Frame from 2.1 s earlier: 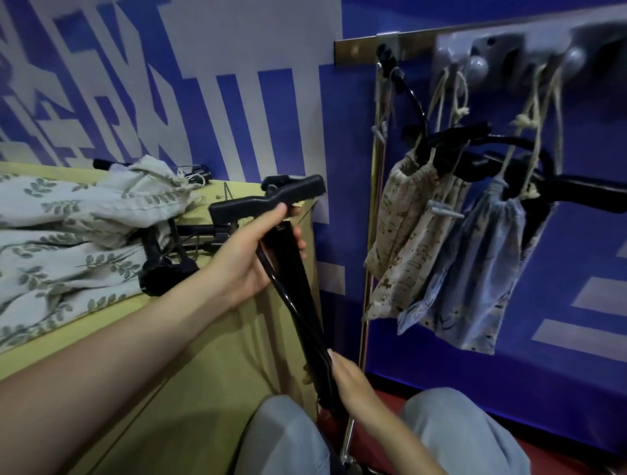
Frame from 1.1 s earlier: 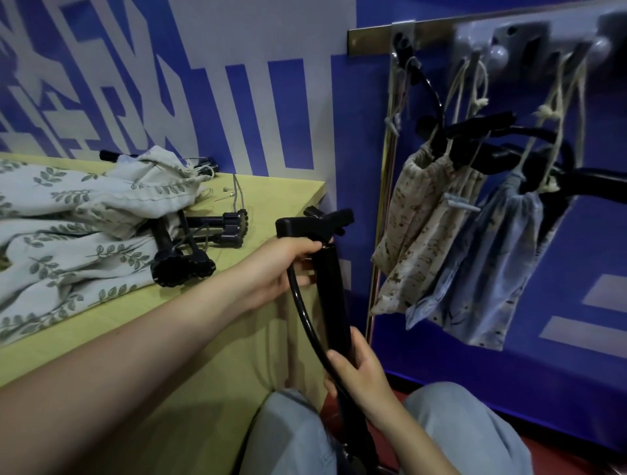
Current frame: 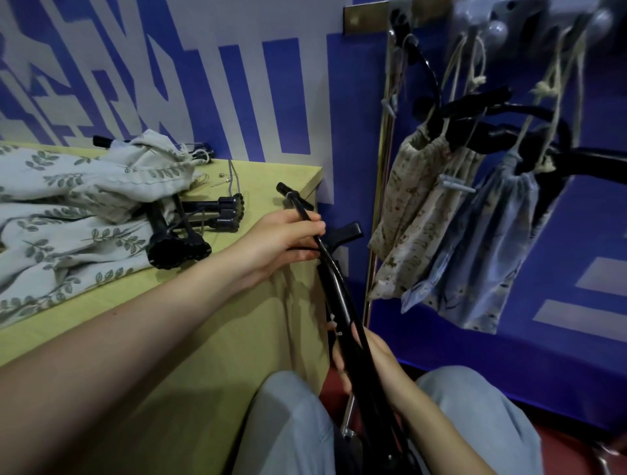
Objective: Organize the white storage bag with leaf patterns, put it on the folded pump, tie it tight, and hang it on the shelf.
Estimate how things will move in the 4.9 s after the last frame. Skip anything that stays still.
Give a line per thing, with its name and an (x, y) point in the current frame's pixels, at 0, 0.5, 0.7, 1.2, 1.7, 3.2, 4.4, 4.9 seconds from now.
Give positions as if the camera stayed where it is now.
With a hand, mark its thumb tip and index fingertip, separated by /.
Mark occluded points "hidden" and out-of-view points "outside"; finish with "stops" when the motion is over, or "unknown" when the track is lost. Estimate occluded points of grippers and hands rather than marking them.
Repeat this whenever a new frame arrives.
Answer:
black hand pump: (355, 343) (356, 351) (355, 353) (353, 356) (354, 357) (350, 313) (258, 47) (221, 20)
white leaf-pattern drawstring bag: (98, 178) (98, 178) (98, 178) (98, 178) (98, 178) (98, 178) (98, 178) (70, 197)
left hand: (324, 224)/(326, 217) (328, 231)/(322, 232) (338, 233)/(333, 230) (329, 237)/(327, 236) (335, 239)/(330, 236) (286, 192)/(302, 194) (229, 157)/(259, 168) (130, 152)/(111, 175)
right hand: (347, 327)/(324, 334) (353, 314)/(321, 333) (352, 319)/(320, 339) (353, 323)/(316, 345) (351, 329)/(317, 344) (328, 294)/(328, 300) (220, 82)/(231, 97) (186, 41)/(199, 61)

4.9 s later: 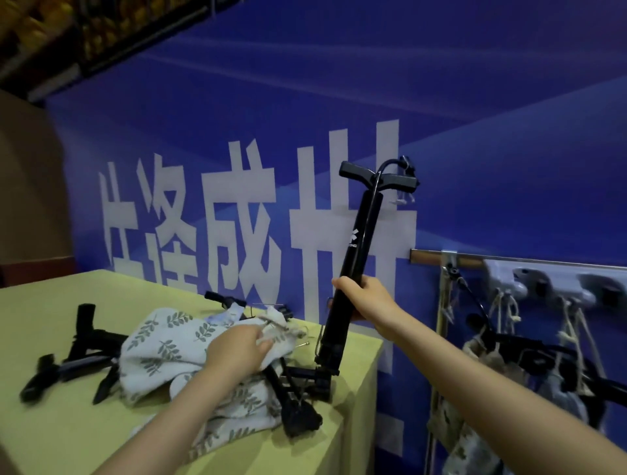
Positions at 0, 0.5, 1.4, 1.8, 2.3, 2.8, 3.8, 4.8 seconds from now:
black hand pump: (353, 269) (381, 173) (535, 229) (491, 303) (455, 407) (411, 432) (469, 372) (439, 402)
white leaf-pattern drawstring bag: (191, 345) (255, 291) (417, 383) (408, 375) outside outside (429, 449) (404, 471)
left hand: (268, 329)/(255, 346) (266, 169)/(275, 185) (432, 267)/(455, 279) (406, 275)/(435, 283) (395, 354)/(404, 367) (389, 354)/(397, 367) (434, 406)/(433, 423) (384, 339)/(390, 324)
right hand: (332, 279)/(334, 286) (352, 179)/(351, 190) (488, 236)/(489, 250) (436, 344)/(430, 327) (437, 337)/(436, 346) (409, 401)/(398, 391) (466, 315)/(470, 323) (425, 362)/(421, 370)

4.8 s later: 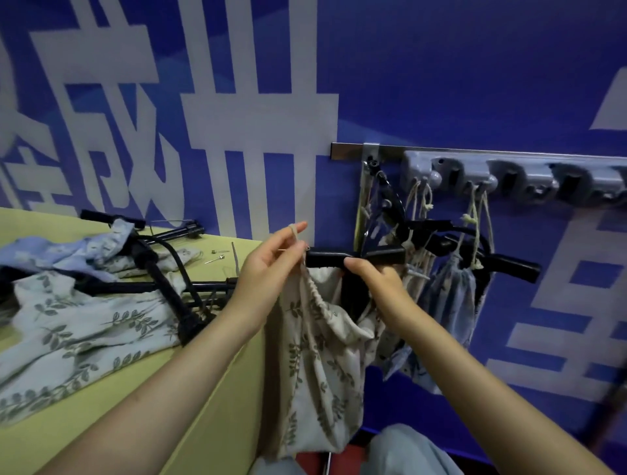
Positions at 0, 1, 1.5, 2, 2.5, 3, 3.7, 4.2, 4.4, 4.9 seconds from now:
black hand pump: (353, 294) (292, 277) (298, 282) (316, 292) (328, 292) (340, 293) (343, 274) (322, 310) (328, 310) (329, 300)
white leaf-pattern drawstring bag: (321, 357) (311, 348) (329, 352) (341, 360) (358, 369) (334, 389) (332, 351) (343, 382) (358, 390) (342, 373)
left hand: (297, 238)/(305, 222) (255, 235)/(257, 244) (267, 244)/(267, 251) (287, 246)/(287, 254) (300, 255)/(297, 265) (288, 236)/(321, 247) (297, 249)/(310, 225) (303, 272)/(320, 264) (306, 277)/(321, 258) (295, 277)/(299, 247)
right hand: (342, 258)/(337, 267) (357, 300)/(367, 313) (373, 281)/(373, 279) (396, 267)/(414, 280) (392, 230)/(380, 223) (364, 254)/(361, 251) (365, 247)/(366, 245) (337, 263)/(333, 270) (330, 260)/(326, 266) (331, 261)/(329, 274)

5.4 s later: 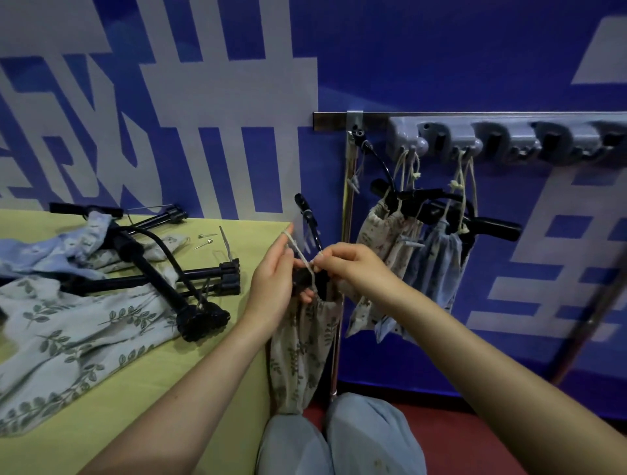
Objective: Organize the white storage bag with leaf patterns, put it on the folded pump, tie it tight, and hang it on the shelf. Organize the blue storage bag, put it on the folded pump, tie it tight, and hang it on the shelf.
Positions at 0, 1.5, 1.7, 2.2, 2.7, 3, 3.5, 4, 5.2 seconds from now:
black hand pump: (317, 284) (359, 291) (372, 280) (481, 252) (511, 201) (492, 218) (511, 216) (499, 217) (499, 217)
white leaf-pattern drawstring bag: (304, 345) (358, 380) (364, 371) (519, 321) (504, 280) (491, 285) (500, 297) (475, 271) (475, 271)
light blue drawstring bag: (51, 251) (51, 251) (51, 251) (51, 251) (51, 251) (51, 251) (51, 251) (51, 251) (64, 250)
left hand: (290, 247)/(293, 221) (364, 236)/(374, 214) (387, 230)/(400, 222) (491, 185)/(506, 202) (542, 132)/(547, 148) (513, 156)/(525, 167) (494, 184)/(516, 203) (151, 208)/(173, 224) (40, 245)/(8, 268)
right hand: (315, 255)/(311, 270) (357, 227)/(363, 250) (387, 208)/(393, 235) (529, 171)/(540, 195) (546, 131)/(531, 145) (529, 152)/(528, 154) (546, 110)/(533, 120) (260, 228)/(266, 249) (157, 296)/(181, 282)

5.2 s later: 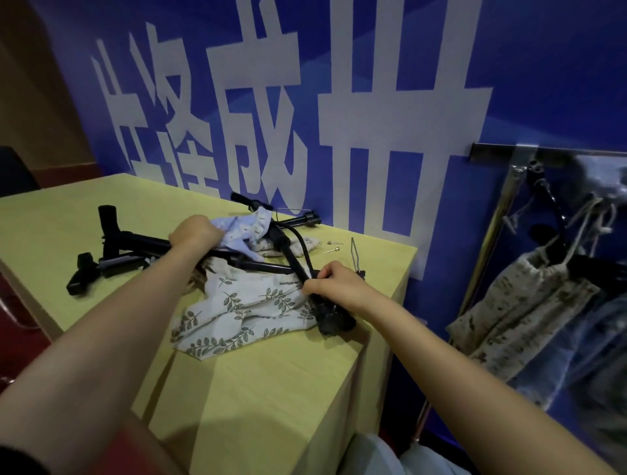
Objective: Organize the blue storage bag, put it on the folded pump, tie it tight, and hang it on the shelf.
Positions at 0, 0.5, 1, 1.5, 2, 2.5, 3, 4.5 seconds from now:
light blue drawstring bag: (238, 233) (290, 127) (473, 231) (488, 296) (502, 377) (480, 372) (483, 344) (388, 312)
left hand: (226, 226)/(205, 238) (263, 130)/(280, 132) (418, 231)/(430, 237) (431, 263)/(454, 266) (498, 316)/(479, 306) (441, 274)/(452, 286) (433, 273)/(428, 298) (349, 262)/(336, 278)

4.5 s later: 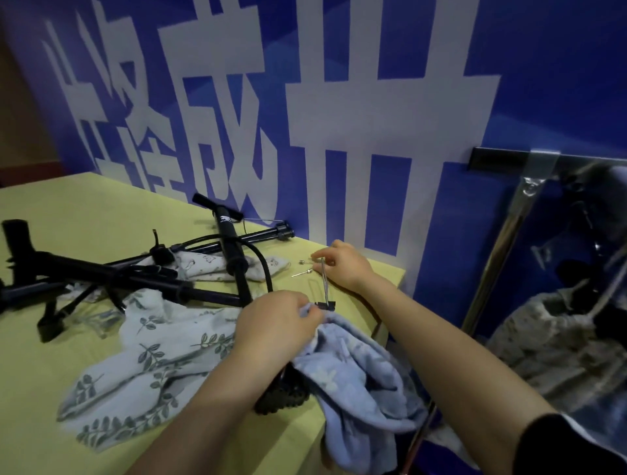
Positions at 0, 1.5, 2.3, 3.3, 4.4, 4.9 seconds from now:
light blue drawstring bag: (358, 387) (355, 387) (356, 393) (379, 367) (432, 379) (280, 214)
small metal inflation needle: (303, 273) (312, 265) (327, 261) hidden hidden hidden
left hand: (316, 299)/(298, 320) (314, 308)/(290, 323) (310, 293)/(292, 315) (383, 302)/(401, 301) (314, 251)/(336, 245) (293, 254)/(306, 283)
right hand: (312, 261)/(311, 255) (317, 264)/(324, 267) (338, 255)/(327, 257) (374, 371)/(367, 362) (443, 272)/(470, 317) (284, 24)/(253, 26)

